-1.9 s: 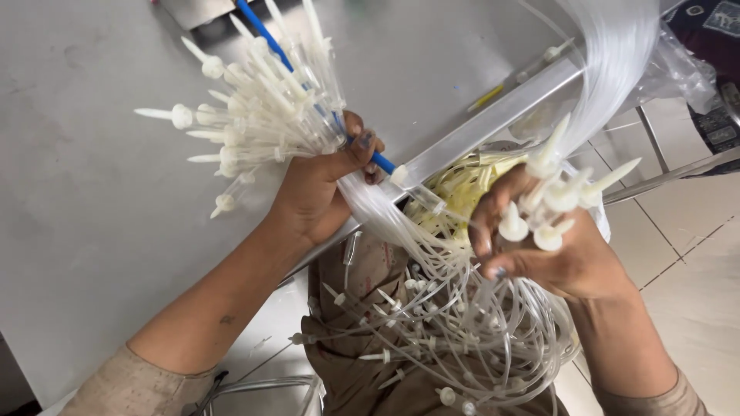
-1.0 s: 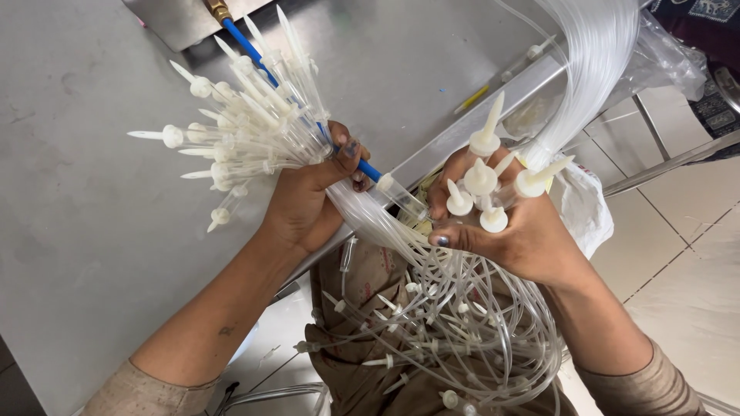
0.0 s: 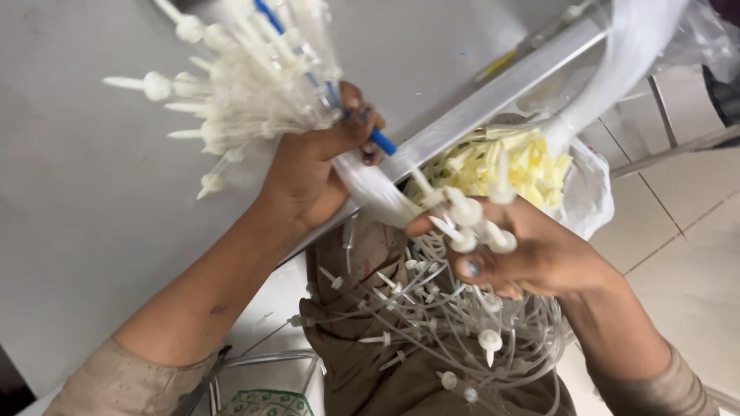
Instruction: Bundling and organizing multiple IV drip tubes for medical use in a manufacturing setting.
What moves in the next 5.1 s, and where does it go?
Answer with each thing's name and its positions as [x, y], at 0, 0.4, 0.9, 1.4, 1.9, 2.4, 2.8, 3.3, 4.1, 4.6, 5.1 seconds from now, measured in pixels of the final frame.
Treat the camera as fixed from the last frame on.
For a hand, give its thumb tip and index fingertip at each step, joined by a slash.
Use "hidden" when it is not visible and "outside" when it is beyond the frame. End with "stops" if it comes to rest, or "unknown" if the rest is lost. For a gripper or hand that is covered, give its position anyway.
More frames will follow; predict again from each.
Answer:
small bunch of clear IV tubes with white spikes: [472, 220] [434, 157] [582, 207] [525, 186] [506, 184] [436, 160] [443, 152] [445, 113] [496, 158] [502, 198] [450, 188]
blue air hose: [306, 72] [314, 73] [326, 82] [308, 64] [305, 61] [301, 60] [296, 60] [304, 61] [300, 59] [297, 56] [293, 56]
right hand: [467, 275]/[423, 226] [425, 217]/[397, 198] [519, 266]/[509, 228] [456, 229]/[474, 189] [452, 236]/[467, 196] [412, 207]/[412, 153] [409, 184]/[414, 158] [426, 153]/[423, 142] [445, 221]/[452, 189] [478, 258]/[471, 237] [424, 223]/[431, 224]

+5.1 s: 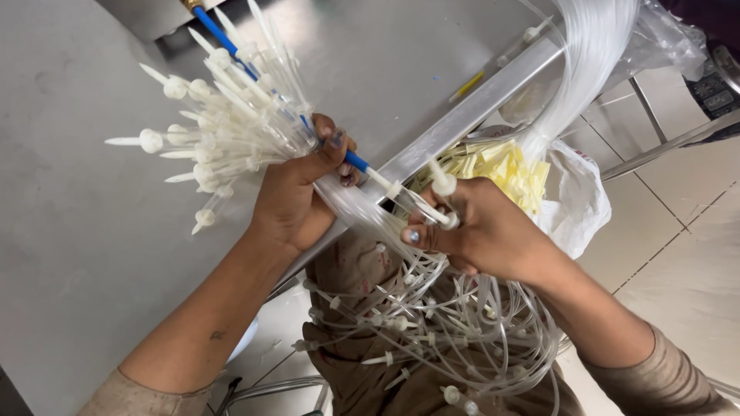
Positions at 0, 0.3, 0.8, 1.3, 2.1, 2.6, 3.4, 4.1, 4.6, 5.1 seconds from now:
large bundle of clear IV tubes with white spikes: [237, 118] [234, 119] [213, 142] [238, 154] [241, 164] [245, 131] [249, 133] [246, 142] [222, 157] [235, 159]
small bunch of clear IV tubes with white spikes: [430, 202] [419, 190] [499, 215] [462, 195] [441, 196] [604, 78] [475, 208] [388, 162] [445, 203] [432, 194]
blue air hose: [275, 95] [271, 98] [255, 118] [282, 144] [278, 137] [266, 108] [281, 107] [274, 117] [254, 132] [262, 135]
left hand: [344, 140]/[327, 141] [342, 142]/[324, 141] [333, 157]/[316, 152] [333, 169]/[326, 164] [336, 174]/[321, 169] [329, 145]/[319, 136] [335, 146]/[327, 135] [338, 152]/[330, 147] [315, 165]/[306, 157] [324, 170]/[313, 165]
right hand: [408, 237]/[416, 237] [393, 224]/[409, 232] [471, 260]/[461, 225] [414, 230]/[419, 213] [409, 234]/[418, 230] [576, 129]/[557, 105] [454, 229]/[440, 208] [366, 188]/[372, 172] [425, 249]/[413, 215] [390, 223]/[396, 210]

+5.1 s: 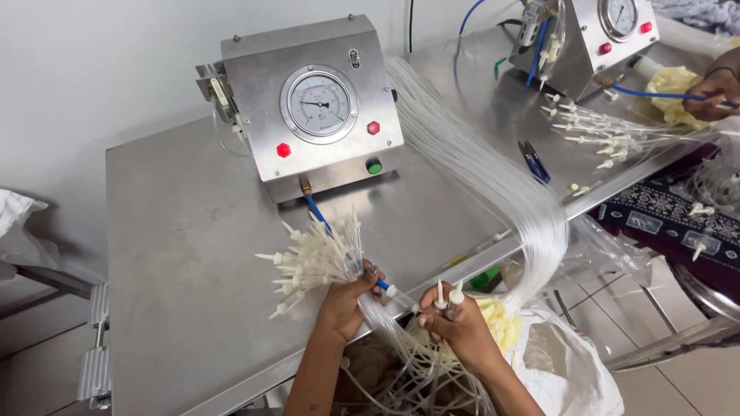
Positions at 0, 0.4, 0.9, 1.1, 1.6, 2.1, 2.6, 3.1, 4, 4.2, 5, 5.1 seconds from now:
large bundle of clear IV tubes with white spikes: [324, 257] [325, 256] [324, 243] [326, 242] [325, 242] [323, 249] [323, 271] [324, 275] [325, 262] [323, 260] [331, 244] [332, 241]
small bunch of clear IV tubes with white spikes: [449, 300] [447, 301] [421, 293] [405, 276] [409, 276] [415, 267] [453, 285] [441, 281] [404, 293] [389, 280] [404, 280] [405, 278]
blue air hose: [343, 245] [348, 242] [345, 230] [346, 231] [340, 230] [344, 247] [362, 270] [368, 275] [357, 263] [356, 262] [353, 233] [353, 231]
left hand: [377, 273]/[370, 269] [377, 268]/[372, 265] [378, 257]/[374, 254] [380, 255]/[375, 253] [378, 258]/[373, 254] [373, 262]/[372, 257] [369, 263]/[368, 262] [369, 263]/[370, 266] [370, 259]/[367, 257] [371, 259]/[369, 255] [379, 254]/[374, 252] [380, 252]/[374, 251]
right hand: [417, 317]/[422, 308] [421, 311]/[425, 308] [410, 303]/[400, 282] [396, 286]/[400, 264] [401, 285]/[408, 268] [407, 273]/[404, 273] [424, 314]/[420, 297] [412, 306]/[419, 300] [398, 295]/[404, 296] [381, 282]/[392, 280] [443, 321]/[428, 293] [438, 311]/[428, 290]

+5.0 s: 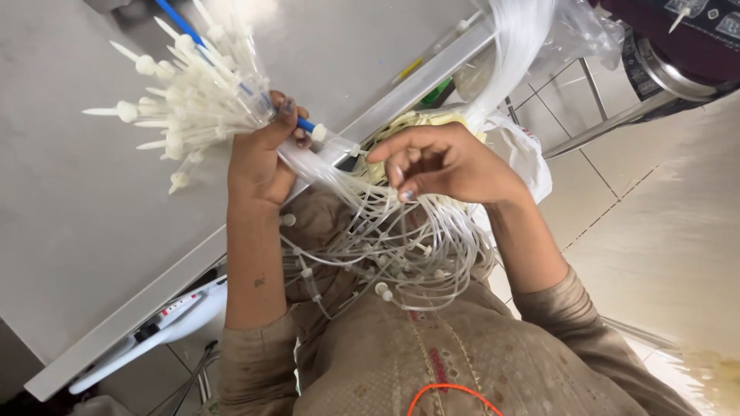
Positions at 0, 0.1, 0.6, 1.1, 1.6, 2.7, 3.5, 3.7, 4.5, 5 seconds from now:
large bundle of clear IV tubes with white spikes: [208, 98] [209, 93] [208, 96] [194, 97] outside outside outside [379, 66] outside [404, 81]
blue air hose: [231, 75] [230, 70] [231, 69] [224, 54] [216, 61] stops
left hand: [293, 105]/[285, 103] [294, 102]/[285, 102] [293, 103]/[286, 101] [288, 102]/[294, 104] [431, 93]/[420, 96] [430, 44]/[429, 32] [469, 7]/[470, 11] [429, 57]/[437, 80] [436, 38]/[438, 36] [455, 156]/[452, 161]
right hand: [398, 192]/[374, 158] [390, 179]/[374, 154] [374, 162]/[372, 155] [399, 202]/[392, 183] [393, 197]/[386, 187] [416, 175]/[409, 175] [428, 169]/[424, 168] [420, 180]/[416, 178] [420, 179]/[413, 171] [486, 168]/[469, 86]

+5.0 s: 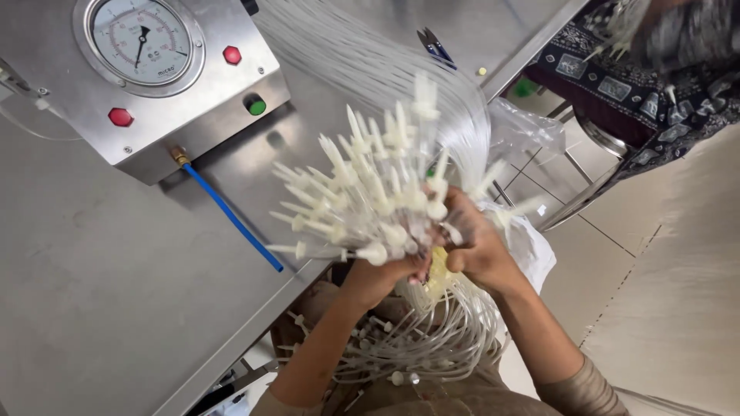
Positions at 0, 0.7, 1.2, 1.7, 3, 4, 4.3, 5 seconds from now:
large bundle of clear IV tubes with white spikes: [370, 202] [389, 217] [388, 211] [364, 208] [234, 309] [226, 265] [226, 261] [231, 253]
small bunch of clear IV tubes with white spikes: [491, 208] [492, 230] [468, 255] [507, 232] [592, 248] [332, 242] [335, 233] [403, 277]
blue air hose: [234, 217] [234, 217] [234, 217] [234, 217] [234, 217] [262, 229] [268, 228] [267, 223]
left hand: [425, 250]/[426, 252] [432, 277]/[437, 260] [439, 277]/[441, 253] [445, 254]/[449, 232] [263, 278]/[249, 255] [267, 242]/[271, 223] [288, 244]/[281, 237] [297, 243]/[288, 238]
right hand: [441, 263]/[422, 195] [447, 288]/[448, 209] [417, 276]/[446, 220] [468, 259]/[484, 199] [625, 207]/[601, 217] [323, 287]/[311, 246] [322, 274]/[315, 245] [381, 312]/[379, 270]

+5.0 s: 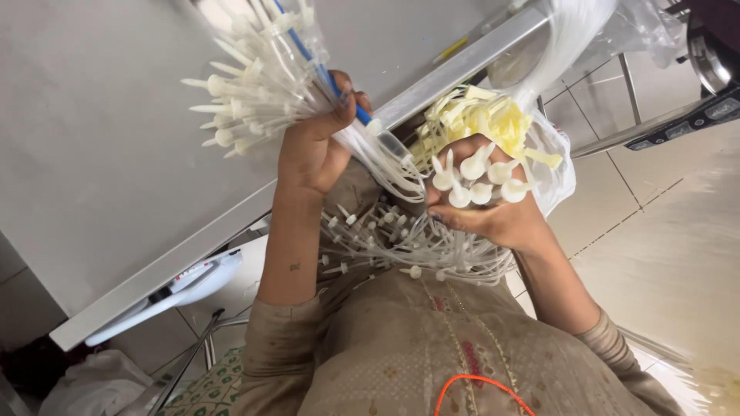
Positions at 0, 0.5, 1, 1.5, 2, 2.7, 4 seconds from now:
small bunch of clear IV tubes with white spikes: [476, 179] [472, 146] [471, 166] [407, 108] [472, 174] [462, 141] [389, 93]
blue air hose: [314, 64] [301, 50] [300, 52] [311, 58] [301, 57] [303, 55] [298, 61]
right hand: [435, 213]/[449, 163] [419, 168]/[456, 113] [431, 206]/[434, 161] [380, 153]/[381, 135] [434, 205]/[437, 166] [411, 174]/[441, 116] [380, 135]/[367, 100]

